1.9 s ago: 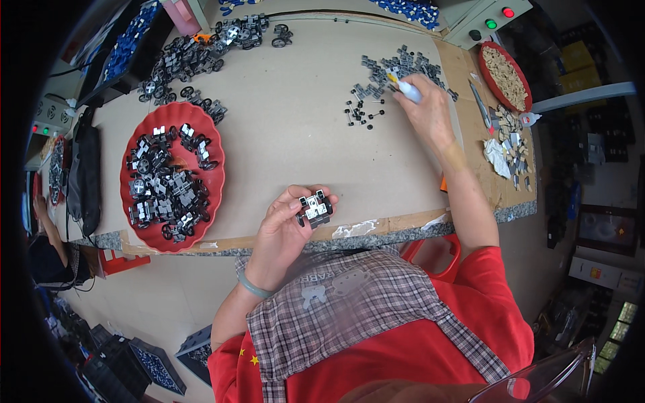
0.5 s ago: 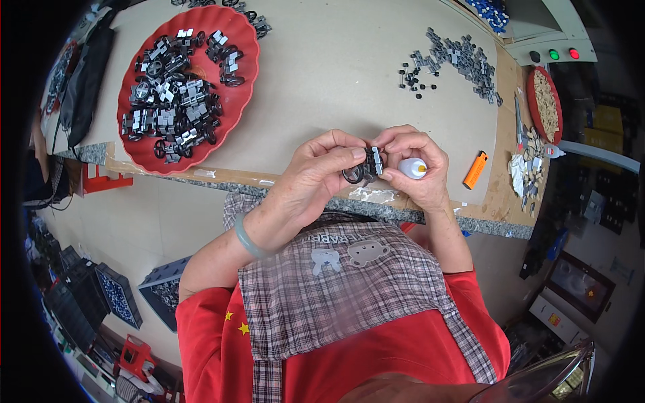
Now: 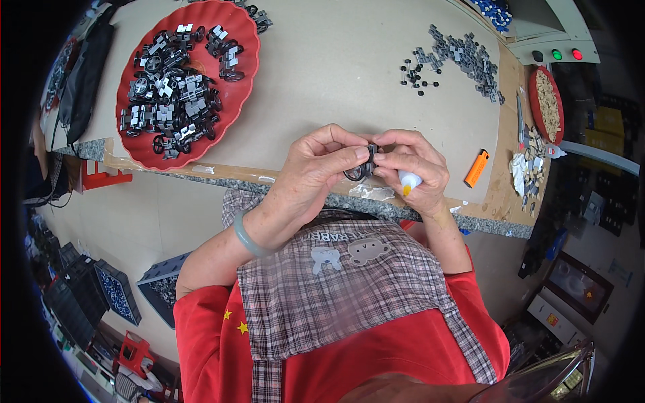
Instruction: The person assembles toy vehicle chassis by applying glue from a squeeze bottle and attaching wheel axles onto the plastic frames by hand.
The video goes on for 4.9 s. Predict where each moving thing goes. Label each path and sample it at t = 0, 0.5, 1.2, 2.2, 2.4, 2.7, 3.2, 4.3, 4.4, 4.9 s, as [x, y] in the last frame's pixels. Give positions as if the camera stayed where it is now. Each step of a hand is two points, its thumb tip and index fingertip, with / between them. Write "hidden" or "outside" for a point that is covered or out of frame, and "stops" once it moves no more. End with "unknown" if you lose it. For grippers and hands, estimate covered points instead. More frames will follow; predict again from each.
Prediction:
white squeeze glue bottle with yellow nozzle: [409, 180] [395, 162] [403, 155] [402, 156] [398, 157] [393, 149] [400, 134] [387, 139] [385, 139] [382, 142]
grey toy chassis with black wheels: [362, 163] [356, 177] [363, 144] [365, 146] [361, 141] [346, 123] [281, 99] hidden hidden hidden
left hand: [362, 148]/[365, 144] [365, 162]/[362, 126] [364, 157]/[358, 138] [362, 161]/[358, 138] [355, 156]/[351, 135] [337, 139]/[335, 115] [284, 118]/[269, 88] [212, 56]/[201, 25] [234, 41]/[227, 7] [260, 24]/[263, 16]
right hand: [372, 170]/[377, 158] [368, 180]/[368, 156] [371, 161]/[371, 150] [372, 159]/[373, 157] [367, 154]/[369, 152] [365, 147]/[366, 131] [374, 132]/[370, 120] [360, 141]/[359, 129] stops

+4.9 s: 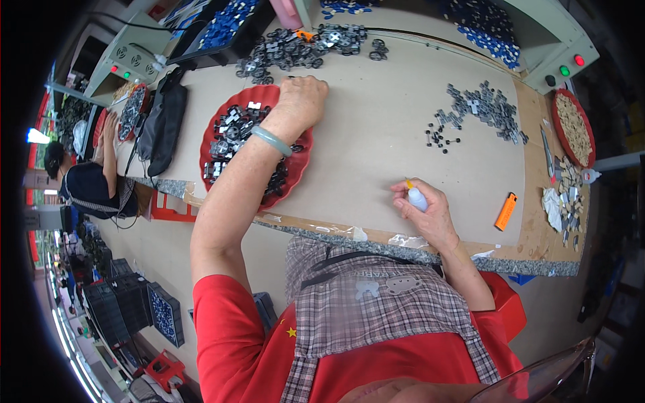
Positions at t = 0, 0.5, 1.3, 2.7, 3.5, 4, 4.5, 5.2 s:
white squeeze glue bottle with yellow nozzle: [416, 197] [413, 196] [461, 145] [422, 218] [429, 210] [428, 215] [421, 232] [412, 233]
grey toy chassis with black wheels: hidden hidden [377, 198] [392, 211] [394, 213] [392, 213] [389, 217] [386, 218]
small black two-wheel axle: hidden hidden hidden [396, 196] [397, 206] [396, 205] [392, 209] [389, 209]
left hand: [311, 103]/[312, 95] [323, 107]/[323, 98] [358, 184]/[379, 179] [377, 196]/[396, 196] [389, 212]/[397, 199] [390, 212]/[395, 200] [388, 211]/[391, 203] [387, 214]/[390, 204]
right hand: [395, 201]/[395, 189] [392, 200]/[391, 188] [460, 145]/[458, 137] [405, 217]/[399, 199] [400, 221]/[403, 201] [398, 215]/[406, 203] stops

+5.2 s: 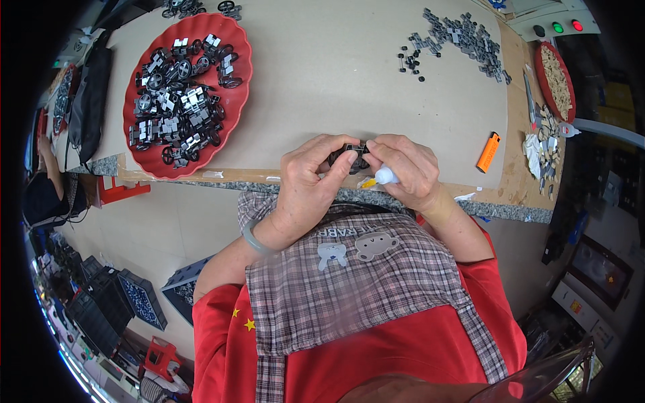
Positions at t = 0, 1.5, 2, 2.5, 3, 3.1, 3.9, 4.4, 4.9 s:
white squeeze glue bottle with yellow nozzle: [385, 176] [393, 170] [395, 182] [397, 178] [409, 171] [402, 177] [405, 163] [406, 170] [410, 169]
grey toy chassis with black wheels: [352, 158] [351, 176] [352, 178] [353, 180] [353, 182] [353, 182] [341, 187] hidden hidden
small black two-wheel axle: [356, 147] [366, 156] [373, 165] [368, 161] [371, 148] [371, 149] [370, 156] [373, 158] [377, 163]
left hand: [353, 154]/[357, 141] [361, 157]/[358, 154] [364, 165]/[364, 162] [358, 161]/[361, 159] [366, 160]/[370, 150] [365, 154]/[373, 148] [362, 161]/[359, 166] [364, 163]/[363, 165] [368, 164]/[366, 164]
right hand: [368, 155]/[375, 145] [367, 160]/[374, 144] [366, 174]/[378, 159] [365, 170]/[373, 154] [371, 161]/[386, 148] [369, 162]/[383, 150] [380, 164]/[373, 145] [378, 171]/[378, 154] [377, 172]/[383, 160]

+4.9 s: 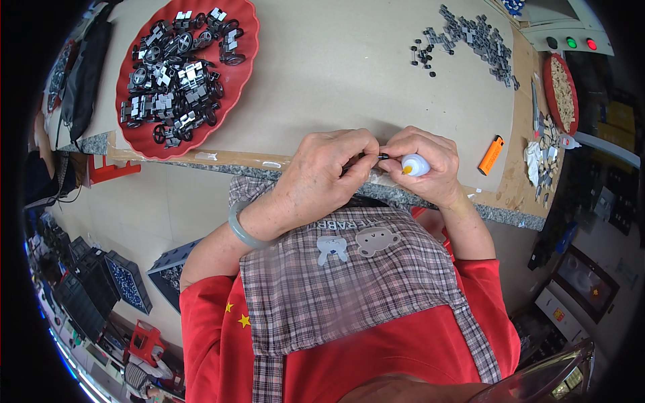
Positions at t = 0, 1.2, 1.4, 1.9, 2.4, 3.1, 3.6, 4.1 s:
white squeeze glue bottle with yellow nozzle: [414, 165] [399, 163] [406, 158] [432, 153] [430, 147] [434, 139] [416, 178] [396, 184]
grey toy chassis with black wheels: hidden [353, 150] [358, 147] [354, 228] [345, 223] [353, 161] [363, 166] [359, 165]
small black two-wheel axle: [381, 156] [363, 137] [371, 130] [397, 150] [398, 145] [397, 135] [374, 146] [363, 150]
left hand: [372, 157]/[369, 156] [352, 125]/[373, 115] [354, 142]/[371, 106] [353, 230]/[382, 215] [338, 221]/[368, 201] [333, 146]/[362, 139] [343, 143]/[364, 143] [343, 143]/[360, 143]
right hand: [379, 166]/[387, 153] [375, 148]/[376, 132] [383, 143]/[384, 130] [399, 154]/[397, 145] [399, 150]/[401, 144] [399, 146]/[401, 134] [387, 166]/[388, 151] [385, 168]/[380, 154]

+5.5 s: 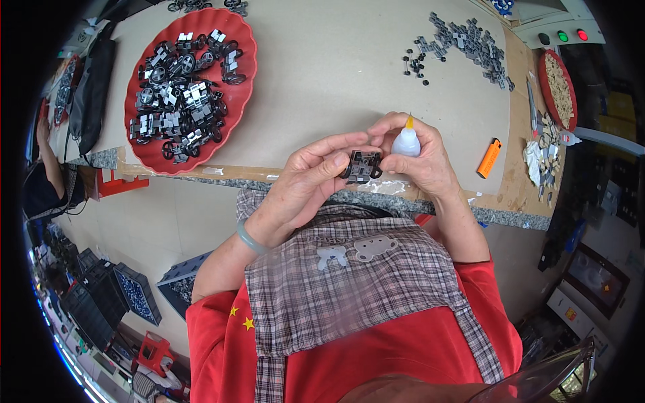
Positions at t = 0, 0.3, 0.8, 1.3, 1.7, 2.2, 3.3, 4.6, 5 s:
white squeeze glue bottle with yellow nozzle: [406, 142] [400, 142] [391, 138] [412, 131] [428, 131] [420, 149] stops
grey toy chassis with black wheels: [362, 166] [360, 167] [363, 165] [352, 157] stops
small black two-wheel axle: [366, 155] [361, 155] [358, 149] [354, 142] stops
left hand: [348, 151]/[370, 142] [345, 154]/[364, 145] [349, 153]/[366, 140] [327, 136]/[355, 128] [323, 132]/[355, 125] [328, 137]/[356, 133] [330, 137]/[359, 135] [328, 136]/[355, 133] [328, 136]/[354, 132]
right hand: [374, 165]/[375, 142] [367, 160]/[367, 141] [359, 152]/[365, 144] [409, 123]/[404, 107] [410, 145]/[429, 103] [407, 156]/[431, 110] [398, 155]/[424, 113] [406, 156]/[433, 115] [401, 158]/[428, 116]

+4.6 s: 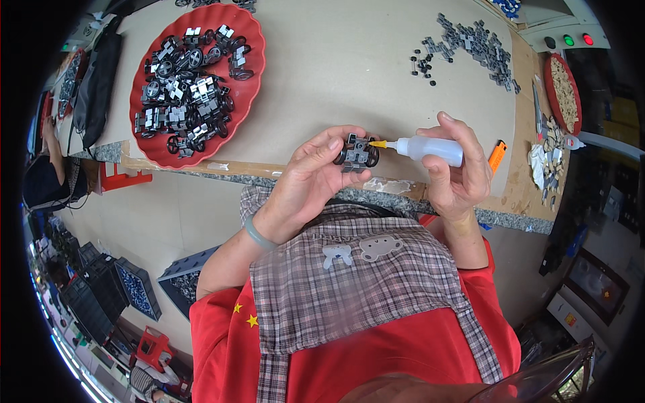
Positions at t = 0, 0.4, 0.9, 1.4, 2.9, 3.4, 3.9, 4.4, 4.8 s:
white squeeze glue bottle with yellow nozzle: [430, 151] [426, 152] [429, 157] [424, 158] [443, 143] [481, 111] [480, 69] [461, 70] [473, 72]
grey toy chassis with black wheels: [357, 153] [356, 152] [353, 149] hidden [353, 148] [347, 149] [346, 147] [344, 148] [351, 150]
small black two-wheel axle: [361, 139] [360, 139] [356, 135] hidden [357, 133] [348, 135] [347, 134] [345, 135] [353, 135]
right hand: [413, 156]/[440, 115] [408, 157]/[436, 116] [413, 164]/[441, 120] [407, 165]/[436, 125] [437, 148]/[455, 117] [467, 110]/[481, 100] [467, 68]/[468, 63] [453, 74]/[455, 64] [459, 74]/[460, 64]

